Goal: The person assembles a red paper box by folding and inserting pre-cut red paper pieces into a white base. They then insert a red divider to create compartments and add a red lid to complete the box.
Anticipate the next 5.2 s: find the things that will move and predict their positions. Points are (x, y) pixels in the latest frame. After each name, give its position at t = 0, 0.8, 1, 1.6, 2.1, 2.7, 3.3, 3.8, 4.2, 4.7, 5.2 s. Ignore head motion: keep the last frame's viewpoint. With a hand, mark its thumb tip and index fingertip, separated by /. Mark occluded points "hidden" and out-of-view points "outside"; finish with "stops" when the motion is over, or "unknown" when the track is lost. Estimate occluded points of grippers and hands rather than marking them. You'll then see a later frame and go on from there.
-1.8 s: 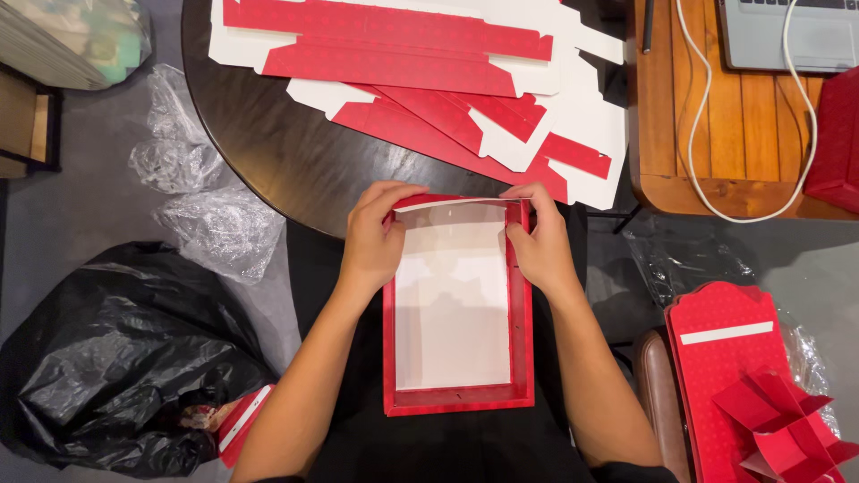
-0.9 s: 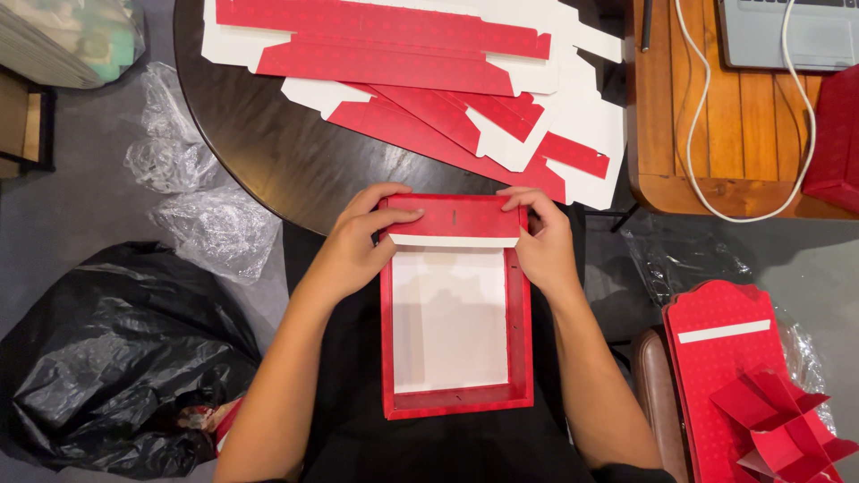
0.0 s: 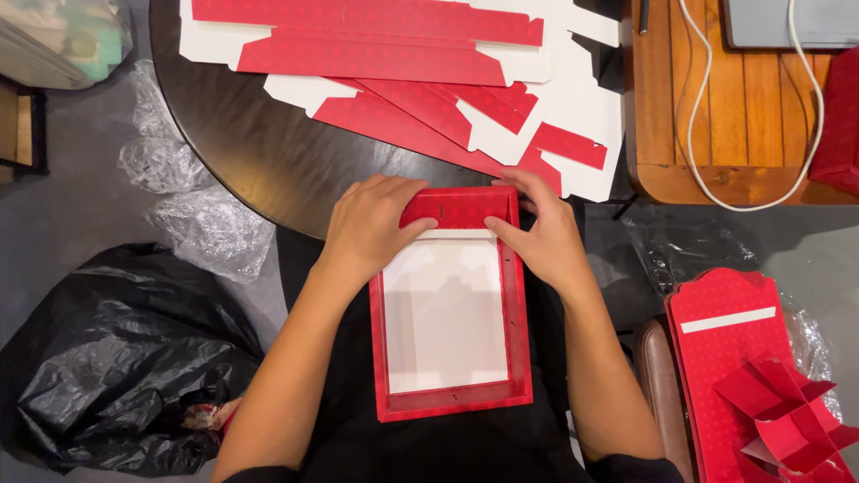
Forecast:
red paper box tray with white base: (450, 305) (451, 301) (449, 301) (449, 302) (450, 302) (491, 251) (488, 255) (485, 251) stops
left hand: (432, 223)/(423, 182) (435, 212)/(416, 187) (428, 207)/(421, 186) (410, 199)/(407, 199) (413, 192)/(413, 195) (408, 194)/(394, 180) (410, 203)/(408, 165) (403, 195)/(405, 145) (405, 194)/(405, 147) (409, 190)/(404, 142) (411, 182)/(401, 142)
right hand: (487, 222)/(505, 170) (474, 214)/(481, 181) (472, 213)/(479, 182) (464, 206)/(469, 191) (474, 192)/(470, 188) (510, 185)/(511, 161) (493, 192)/(478, 174) (449, 183)/(446, 161) (432, 171)/(419, 158) (420, 184)/(415, 186) (423, 179)/(418, 177)

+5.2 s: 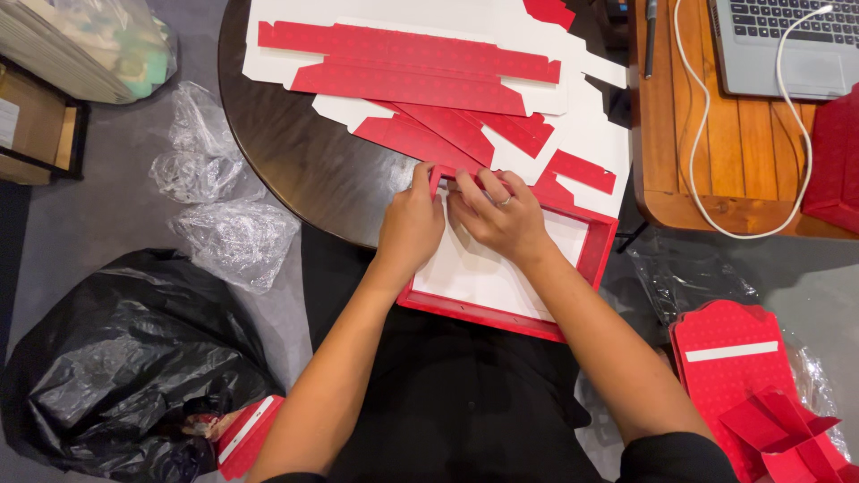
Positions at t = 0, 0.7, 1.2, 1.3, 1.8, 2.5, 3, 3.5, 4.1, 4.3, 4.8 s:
red paper box tray with white base: (502, 254) (505, 255) (498, 242) (512, 228) (534, 229) (533, 226) (539, 235) (538, 235) (532, 237) stops
left hand: (441, 192)/(434, 157) (442, 186)/(441, 151) (442, 189)/(428, 144) (437, 189)/(421, 145) (434, 260)/(435, 196) (429, 248)/(421, 197) (432, 258)/(437, 208) (430, 256)/(431, 209) (425, 262)/(423, 226) stops
right hand: (455, 187)/(451, 185) (462, 173)/(465, 175) (473, 259)/(471, 232) (456, 300)/(461, 261) (460, 297)/(459, 257) (447, 296)/(449, 255) (442, 286)/(446, 249) (444, 285)/(446, 256) (445, 281)/(448, 254) (443, 282)/(447, 258) (442, 292)/(446, 258)

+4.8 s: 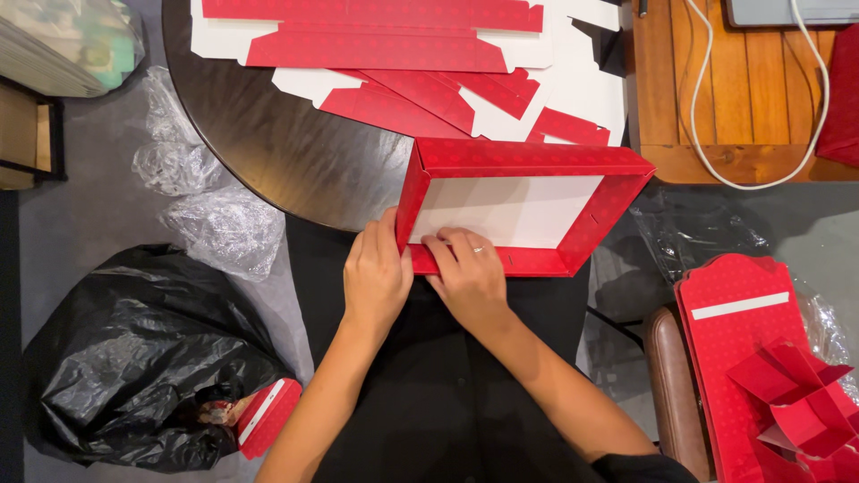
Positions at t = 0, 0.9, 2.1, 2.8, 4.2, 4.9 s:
red paper box tray with white base: (515, 208) (503, 201) (514, 237) (521, 241) (527, 237) (500, 222)
left hand: (404, 246)/(395, 207) (376, 240)/(373, 191) (422, 259)/(418, 216) (424, 252)/(419, 213) (395, 267)/(391, 229) (374, 249)/(384, 227)
right hand: (428, 272)/(428, 237) (510, 236)/(510, 226) (445, 285)/(441, 263) (438, 283)/(431, 261) (635, 322)/(653, 295) (611, 275)/(619, 236)

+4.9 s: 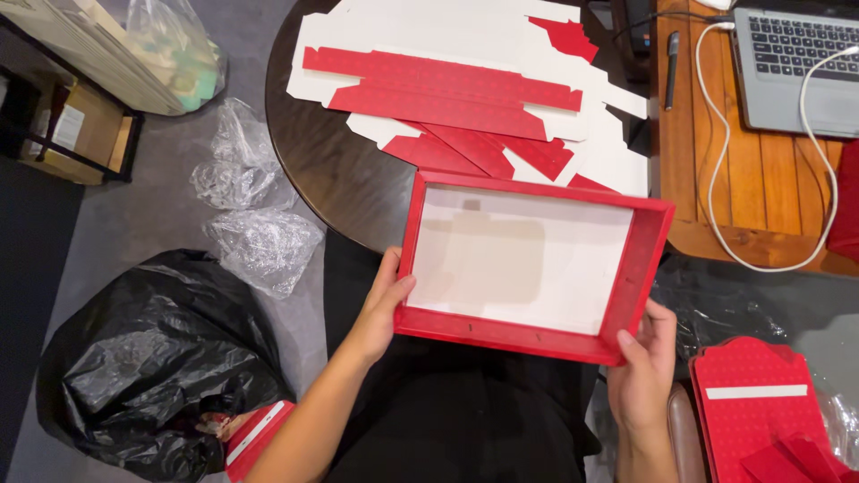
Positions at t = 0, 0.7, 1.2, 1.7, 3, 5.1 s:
red paper box tray with white base: (529, 266) (533, 256) (527, 248) (500, 244) (537, 282) (601, 276)
left hand: (415, 273)/(424, 256) (427, 282)/(430, 243) (427, 300)/(420, 255) (390, 294)/(395, 254) (474, 354)/(451, 286) (565, 244)/(558, 213)
right hand: (627, 328)/(637, 294) (517, 356)/(530, 317) (447, 369)/(437, 333) outside/(469, 463) (503, 477)/(514, 469) outside

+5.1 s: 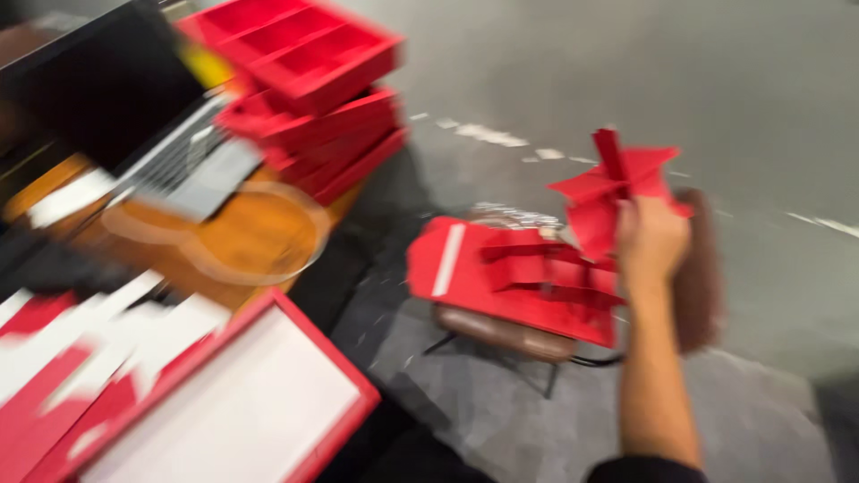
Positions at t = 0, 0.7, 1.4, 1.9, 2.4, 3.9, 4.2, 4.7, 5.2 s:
red paper box tray with white base: (228, 409) outside outside outside outside outside outside outside outside
red paper grid divider: (617, 192) outside outside outside outside outside outside outside outside
left hand: (133, 472)/(117, 454) outside outside outside outside outside outside outside outside
right hand: (619, 199)/(628, 205) (88, 470)/(65, 469) outside outside outside outside outside outside (134, 473)/(111, 433)

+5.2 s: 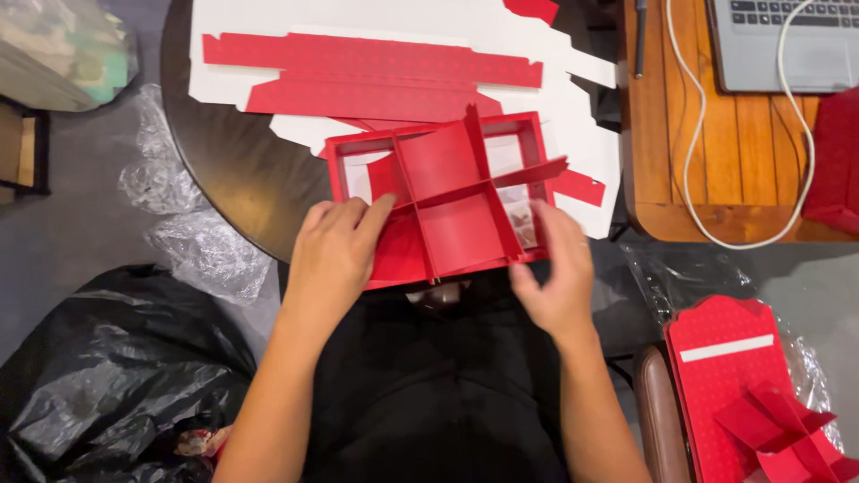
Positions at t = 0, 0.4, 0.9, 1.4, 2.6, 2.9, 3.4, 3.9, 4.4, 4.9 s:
red paper box tray with white base: (443, 201) (443, 194) (441, 192) (445, 195) (440, 193) (444, 184) stops
red paper grid divider: (451, 195) (447, 185) (444, 178) (451, 194) (450, 186) stops
left hand: (369, 231)/(387, 191) (396, 250)/(389, 209) (390, 249)/(399, 195) (391, 255)/(405, 203) (422, 273)/(437, 238) (399, 263)/(435, 229) (393, 262)/(432, 231) (395, 264)/(433, 233) (397, 263)/(432, 227) (397, 258)/(402, 219)
right hand: (520, 255)/(545, 209) (496, 244)/(499, 209) (510, 232)/(492, 186) (516, 235)/(505, 200) (516, 231)/(497, 187) (529, 249)/(517, 198) (513, 219)/(510, 202) (484, 229)/(498, 194) (479, 237)/(496, 205) (481, 263)/(506, 205)

